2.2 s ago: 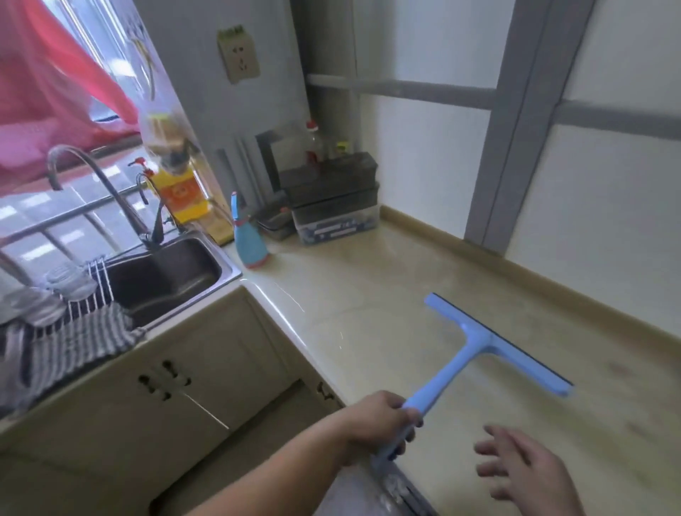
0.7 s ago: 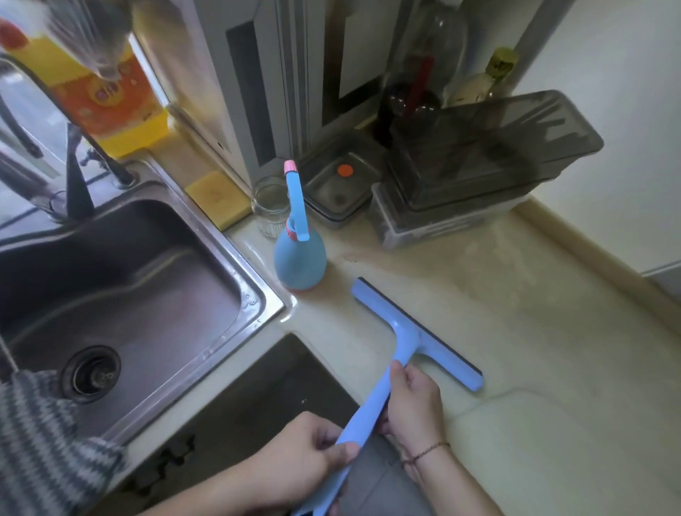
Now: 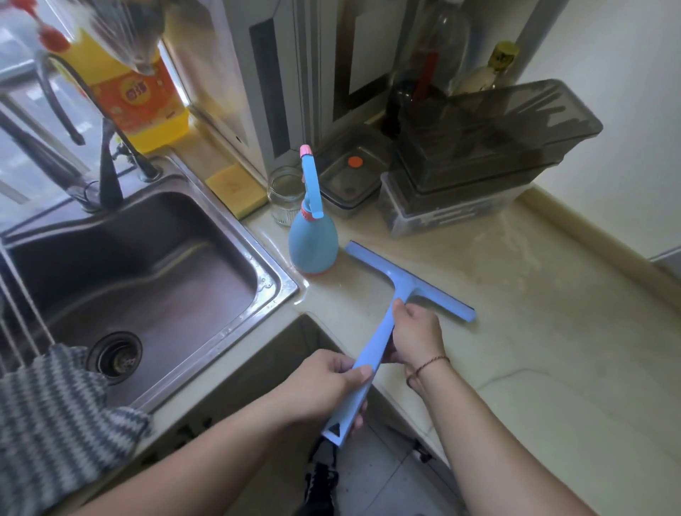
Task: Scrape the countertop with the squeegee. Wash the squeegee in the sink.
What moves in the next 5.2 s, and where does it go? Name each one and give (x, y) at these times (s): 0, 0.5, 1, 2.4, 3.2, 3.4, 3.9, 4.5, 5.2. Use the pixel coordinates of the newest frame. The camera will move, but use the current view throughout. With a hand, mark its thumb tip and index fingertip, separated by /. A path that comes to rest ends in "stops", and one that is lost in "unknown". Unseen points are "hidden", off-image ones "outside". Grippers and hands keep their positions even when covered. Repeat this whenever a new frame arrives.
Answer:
blue squeegee: (392, 316) (392, 355) (390, 351) outside outside outside (6, 370) outside outside
metal faucet lever: (109, 173) (109, 173) (109, 173) (108, 173) (108, 179) (113, 180) (88, 175) stops
left hand: (367, 370)/(361, 393) (373, 428)/(366, 450) (351, 413)/(340, 441) outside outside outside (16, 364)/(22, 389) unknown
right hand: (397, 300)/(388, 321) (390, 341)/(395, 369) (389, 338)/(377, 359) (94, 137)/(111, 148) (120, 138)/(115, 141) (124, 142)/(125, 145) (98, 193)/(107, 189) outside outside

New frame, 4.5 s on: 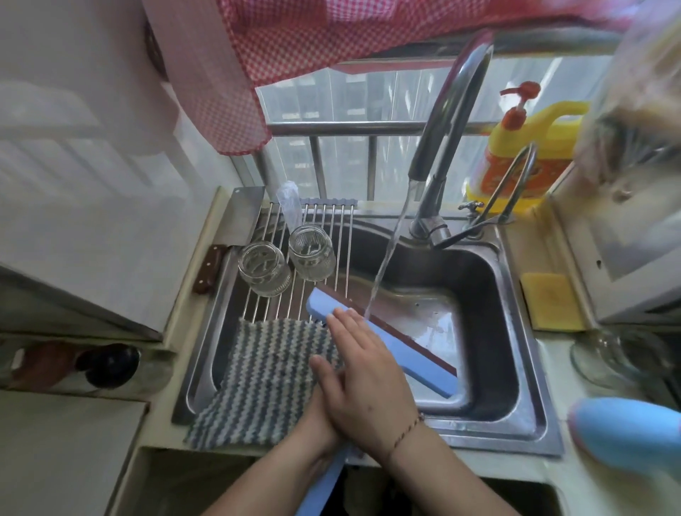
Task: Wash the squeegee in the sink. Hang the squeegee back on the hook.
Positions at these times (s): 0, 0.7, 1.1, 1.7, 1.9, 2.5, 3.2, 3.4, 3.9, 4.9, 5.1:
blue squeegee: (368, 368) (354, 359) (282, 357) (311, 357) (339, 370) (411, 405) (402, 387) (408, 391) (430, 357) (503, 395) outside
right hand: (315, 355)/(327, 315) (280, 374)/(290, 327) (321, 383)/(336, 327) (386, 362)/(373, 361) (416, 373)/(403, 372) (557, 344)/(518, 346) (494, 304)/(491, 287) (444, 426)/(435, 405) (432, 440)/(433, 399) (575, 451)/(583, 449) outside

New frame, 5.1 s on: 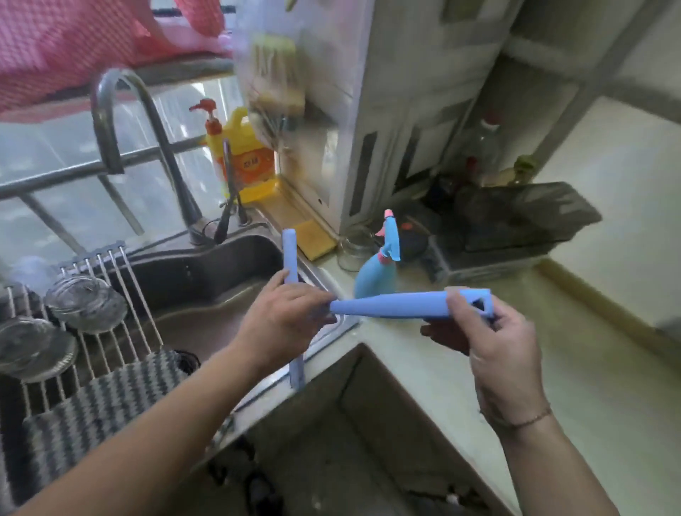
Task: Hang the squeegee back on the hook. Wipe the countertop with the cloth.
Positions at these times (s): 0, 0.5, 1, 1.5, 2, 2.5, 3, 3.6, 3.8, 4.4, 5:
blue squeegee: (343, 306) outside hidden hidden hidden hidden hidden hidden hidden hidden hidden
grey and white striped cloth: (101, 420) (101, 420) (101, 420) (101, 420) (101, 420) (101, 420) (101, 420) (101, 420) (101, 420) (101, 420) (127, 438)
left hand: (330, 311)/(330, 298) outside unknown
right hand: (450, 294)/(443, 297) outside unknown

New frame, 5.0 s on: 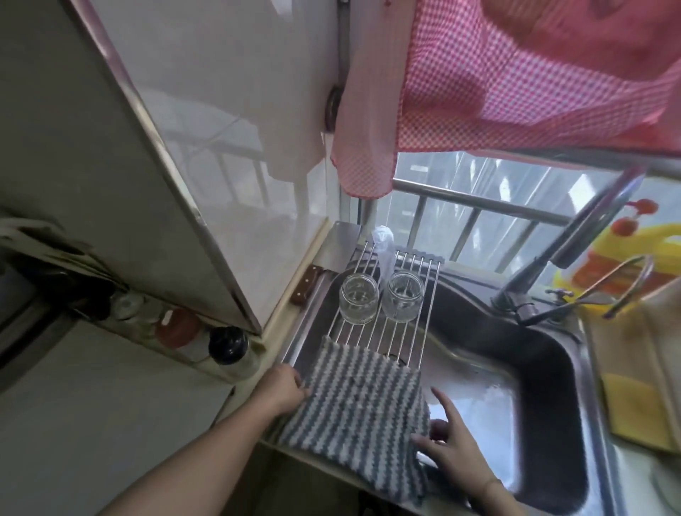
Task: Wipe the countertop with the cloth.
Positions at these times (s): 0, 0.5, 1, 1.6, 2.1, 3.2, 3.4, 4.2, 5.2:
grey and white striped cloth: (360, 415) (371, 393) (386, 377) (250, 435) (159, 424) (168, 403) (159, 420) outside outside
left hand: (310, 387)/(296, 393) (313, 368)/(319, 341) (322, 329)/(354, 348) (235, 442)/(261, 394) (127, 416)/(134, 404) (143, 411)/(153, 406) (129, 430)/(142, 423) outside outside
right hand: (413, 447)/(425, 394) (447, 416)/(436, 402) (470, 339)/(459, 340) (268, 428)/(272, 414) (193, 438)/(181, 429) (195, 437)/(188, 427) (186, 457)/(178, 444) outside outside

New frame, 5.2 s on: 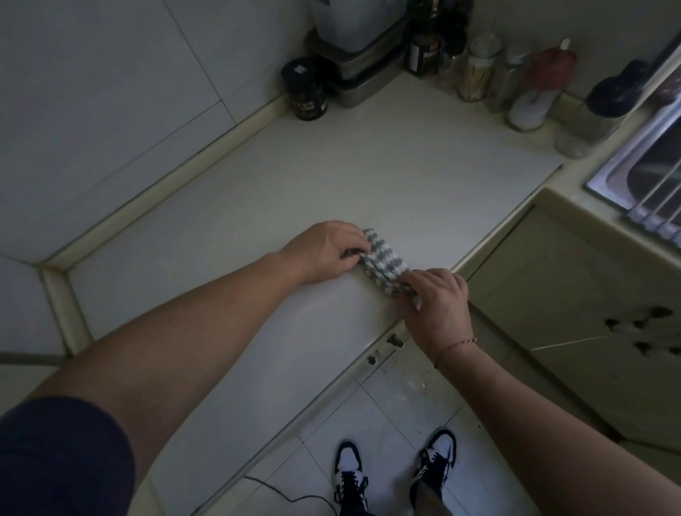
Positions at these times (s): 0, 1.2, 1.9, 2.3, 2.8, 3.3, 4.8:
grey and white striped cloth: (384, 264) (314, 332) (251, 376) (241, 373) (549, 267) outside outside
left hand: (357, 255)/(366, 250) (289, 316)/(302, 311) (225, 365)/(234, 359) (220, 376)/(240, 346) (512, 291)/(508, 286) outside outside
right hand: (404, 298)/(401, 283) (322, 368)/(322, 357) (266, 411)/(267, 399) (263, 375)/(254, 374) (586, 244)/(575, 244) outside outside

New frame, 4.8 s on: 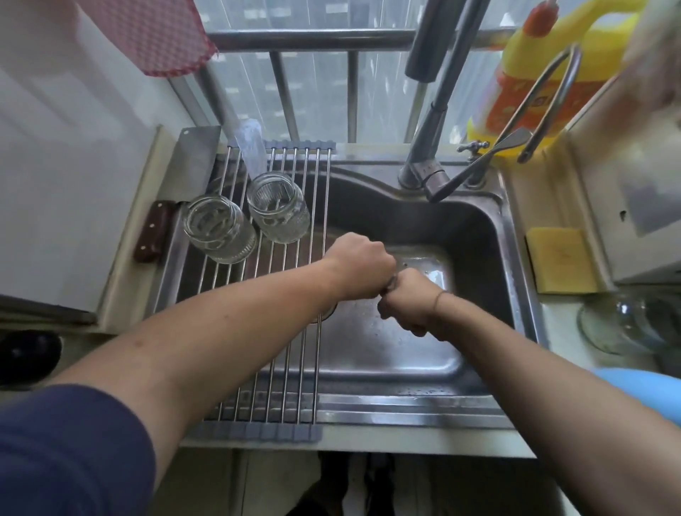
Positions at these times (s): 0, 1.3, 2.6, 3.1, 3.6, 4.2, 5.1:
grey and white striped cloth: (389, 283) (420, 293) outside hidden hidden outside outside
left hand: (385, 270)/(382, 272) (417, 229)/(395, 268) outside unknown
right hand: (389, 312)/(396, 301) (413, 264)/(417, 280) unknown

